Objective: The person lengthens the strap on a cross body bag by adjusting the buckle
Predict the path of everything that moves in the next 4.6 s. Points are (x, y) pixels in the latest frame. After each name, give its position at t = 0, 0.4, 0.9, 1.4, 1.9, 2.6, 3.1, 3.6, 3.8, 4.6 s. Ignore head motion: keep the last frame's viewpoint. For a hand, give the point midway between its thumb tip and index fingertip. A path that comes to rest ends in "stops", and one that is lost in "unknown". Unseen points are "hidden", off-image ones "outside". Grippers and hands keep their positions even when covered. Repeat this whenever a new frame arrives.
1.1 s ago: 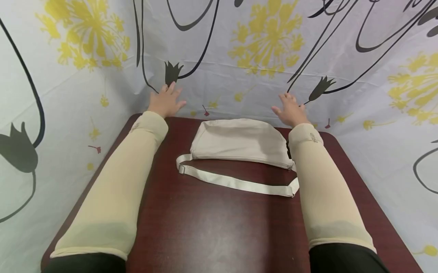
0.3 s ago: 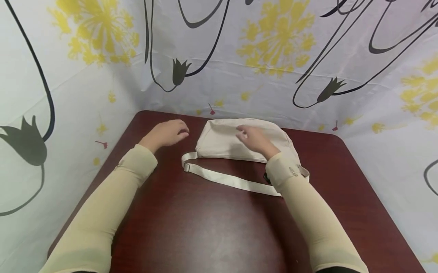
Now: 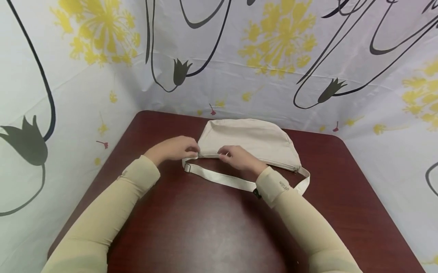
left hand: (201, 154) (195, 170) (193, 165) (198, 158) (204, 151) (204, 148) (206, 149) (206, 149) (205, 149) (207, 146)
right hand: (223, 156) (224, 181) (234, 178) (244, 169) (256, 159) (266, 156) (267, 155) (264, 158) (262, 159) (220, 152)

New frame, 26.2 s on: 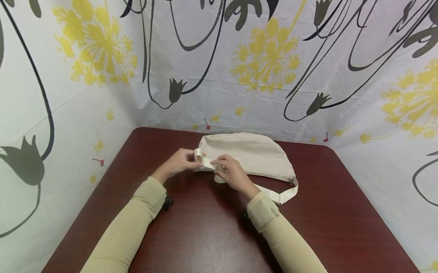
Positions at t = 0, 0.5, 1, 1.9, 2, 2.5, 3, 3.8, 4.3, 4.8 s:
left hand: (206, 164) (209, 162) (208, 163) (208, 162) (208, 162) (205, 166) (200, 167) (190, 172) (187, 173) (185, 173)
right hand: (216, 168) (215, 168) (213, 167) (211, 165) (212, 165) (213, 165) (215, 164) (223, 166) (228, 169) (226, 169)

